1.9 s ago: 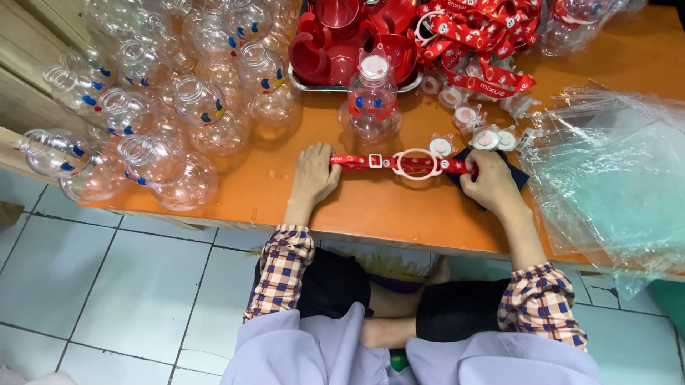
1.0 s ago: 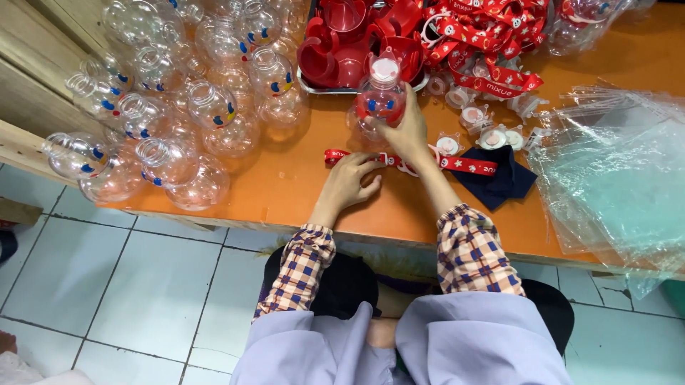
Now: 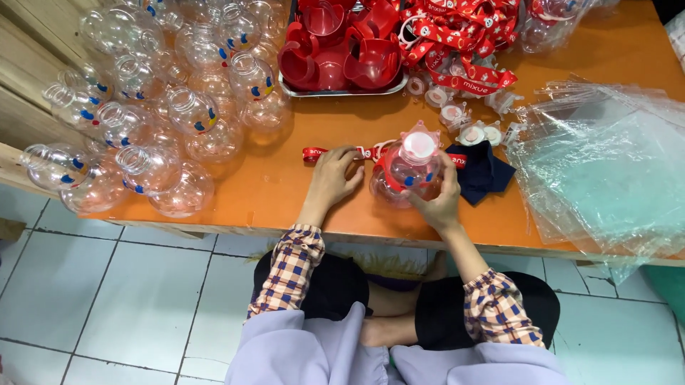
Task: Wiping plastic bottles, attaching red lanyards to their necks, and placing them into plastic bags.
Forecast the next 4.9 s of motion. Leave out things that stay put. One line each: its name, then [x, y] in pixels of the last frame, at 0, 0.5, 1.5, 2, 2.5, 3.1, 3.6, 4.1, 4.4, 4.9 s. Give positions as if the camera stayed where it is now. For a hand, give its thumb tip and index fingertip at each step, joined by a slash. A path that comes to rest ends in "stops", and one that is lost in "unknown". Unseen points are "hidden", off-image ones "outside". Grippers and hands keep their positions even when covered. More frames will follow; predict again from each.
red lanyard with pink ring: [377, 154] [381, 155] [428, 101] [426, 136] [425, 158] [424, 162] [420, 165] stops
left hand: [362, 169]/[361, 158] [376, 161]/[386, 148] [400, 88]/[404, 84] [401, 140]/[408, 129] [397, 158]/[402, 150] [417, 170]/[405, 132] [396, 156]/[385, 151] [397, 151]/[388, 148] [400, 140]/[398, 134] [400, 134]/[397, 143]
right hand: [399, 193]/[438, 150] [397, 194]/[432, 151] [400, 194]/[430, 157] [397, 187]/[432, 147] [402, 188]/[432, 150] [398, 188]/[430, 150] [398, 187]/[431, 151] [442, 189]/[442, 182] [451, 139]/[456, 123] [440, 143]/[440, 151]

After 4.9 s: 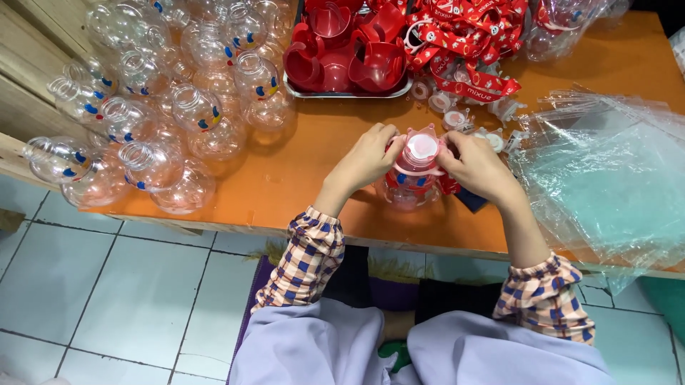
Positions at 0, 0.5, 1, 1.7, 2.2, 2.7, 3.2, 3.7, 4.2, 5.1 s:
red lanyard with pink ring: [417, 171] [425, 169] [426, 168] [426, 166] [424, 170] [428, 166] [425, 171] [423, 175] [423, 186] [422, 185]
left hand: [402, 138]/[398, 146] [404, 145]/[399, 154] [403, 146]/[403, 154] [401, 147]/[404, 159] [397, 155]/[401, 166] [399, 149]/[413, 138] [410, 185]/[407, 157] [418, 194]/[408, 169] [412, 187]/[398, 182] [409, 195]/[399, 182]
right hand: [442, 149]/[441, 156] [454, 141]/[457, 145] [442, 146]/[446, 152] [441, 143]/[441, 153] [442, 153]/[445, 162] [441, 156]/[439, 158] [446, 180]/[450, 157] [442, 190]/[450, 166] [442, 184]/[442, 178] [434, 182]/[444, 180]

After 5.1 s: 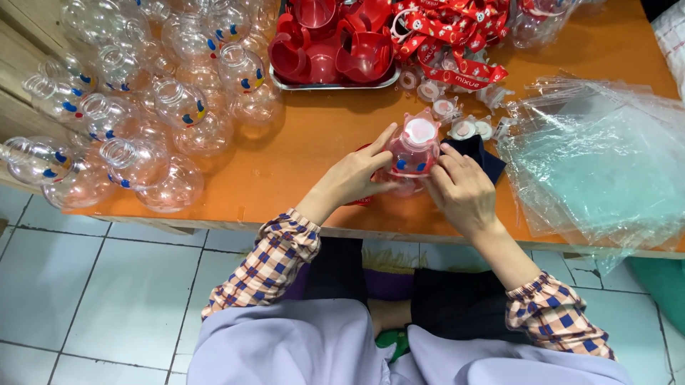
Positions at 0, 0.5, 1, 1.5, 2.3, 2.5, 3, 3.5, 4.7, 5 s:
red lanyard with pink ring: [410, 174] [409, 175] [407, 172] [413, 177] [410, 179] [411, 178] [385, 161] [385, 166] [405, 178] [405, 174]
left hand: [398, 185]/[388, 172] [386, 176]/[386, 171] [392, 194]/[375, 139] [424, 187]/[400, 129] [422, 188]/[401, 137] [420, 188]/[400, 137] [373, 167]/[380, 150] [384, 148]/[379, 170] [419, 191]/[398, 140] [414, 187]/[392, 137]
right hand: [422, 172]/[432, 169] [429, 174]/[429, 173] [461, 155]/[457, 147] [441, 157]/[442, 182] [436, 141]/[440, 151] [454, 148]/[441, 113] [386, 167]/[418, 124] [388, 167]/[418, 123] [458, 144]/[417, 122] [428, 177]/[429, 142]

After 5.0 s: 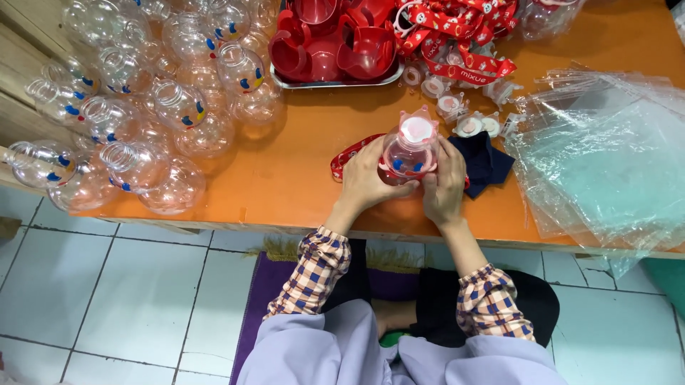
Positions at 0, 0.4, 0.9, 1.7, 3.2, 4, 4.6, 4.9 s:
clear snowman bottle with pink crown cap: [408, 156] [405, 150] [374, 130] [337, 95] stops
red lanyard with pink ring: [408, 174] [405, 170] [376, 144] [341, 108] stops
navy wiping cloth: [483, 161] [483, 161] [483, 161] [470, 159] stops
clear plastic bag: hidden hidden hidden hidden hidden [584, 160] [439, 175] [411, 178]
pair of white crown caps: [478, 126] [478, 126] [478, 126] [478, 126] [465, 107] [474, 111] stops
left hand: [417, 188]/[395, 136] [415, 185]/[386, 134] [383, 173]/[351, 118] [357, 133]/[312, 101] [352, 126]/[319, 102] [348, 130]/[321, 109] [366, 167]/[372, 150] [357, 172]/[357, 148]
right hand: [431, 177]/[432, 141] [420, 172]/[433, 145] [422, 166]/[438, 144] [428, 156]/[444, 137] [451, 120]/[479, 82] [536, 162]/[554, 141] [372, 155]/[377, 146] [400, 156]/[389, 151]

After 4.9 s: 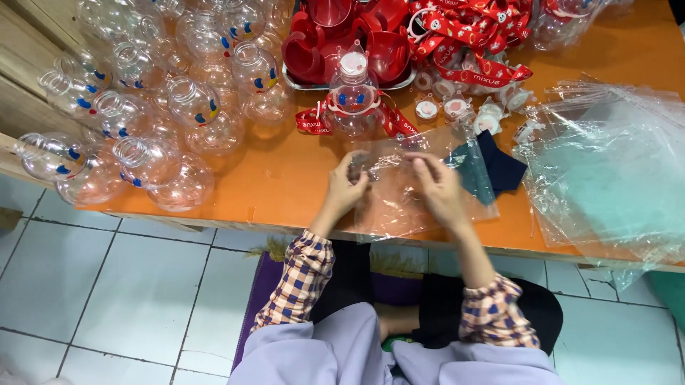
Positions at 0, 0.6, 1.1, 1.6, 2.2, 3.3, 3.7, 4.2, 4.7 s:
navy wiping cloth: [487, 167] [477, 158] [506, 87] [502, 106] stops
clear plastic bag: [423, 184] [402, 198] [405, 197] [401, 199] [394, 197] [388, 193] [388, 191] [392, 192] [385, 190]
left hand: [368, 176]/[369, 152] [355, 174]/[361, 157] [354, 174]/[358, 160] [351, 172]/[353, 159] [373, 192]/[359, 166] [378, 201]/[349, 170] [379, 200]/[349, 171] [379, 200]/[349, 171] [357, 177]/[332, 147]
right hand: [414, 162]/[403, 157] [479, 179]/[477, 158] [504, 117]/[508, 90] [450, 172]/[469, 146] [444, 177]/[456, 178] [451, 181]/[455, 170] [463, 196]/[452, 190] [450, 209]/[453, 182] [447, 213]/[447, 184]

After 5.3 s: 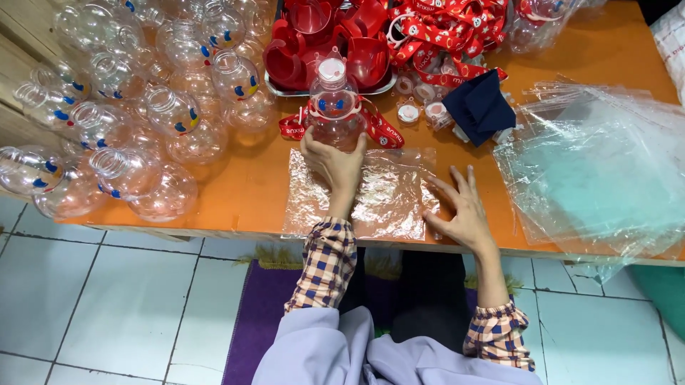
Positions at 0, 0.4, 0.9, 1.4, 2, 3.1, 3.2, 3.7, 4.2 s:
clear snowman bottle with pink crown cap: [335, 105] [335, 105] [351, 115] [379, 127] [360, 134] [391, 148] [384, 145] [382, 140] [392, 129]
red lanyard with pink ring: [338, 118] [338, 118] [353, 123] [386, 140] [397, 140] [419, 158] [416, 156] [425, 141] [462, 135]
left hand: [362, 137]/[311, 126] [365, 135]/[302, 116] [387, 151]/[331, 127] [397, 180]/[356, 139] [386, 186]/[354, 136] [397, 204]/[377, 152] [393, 204]/[376, 148] [393, 197]/[368, 147] [398, 180]/[363, 125]
right hand: [422, 217]/[427, 179] [420, 218]/[422, 188] [420, 216]/[424, 185] [431, 190]/[448, 152] [410, 161]/[407, 139] [412, 125]/[404, 117] [412, 128]/[405, 124] [431, 119]/[422, 124] [502, 134]/[505, 132]

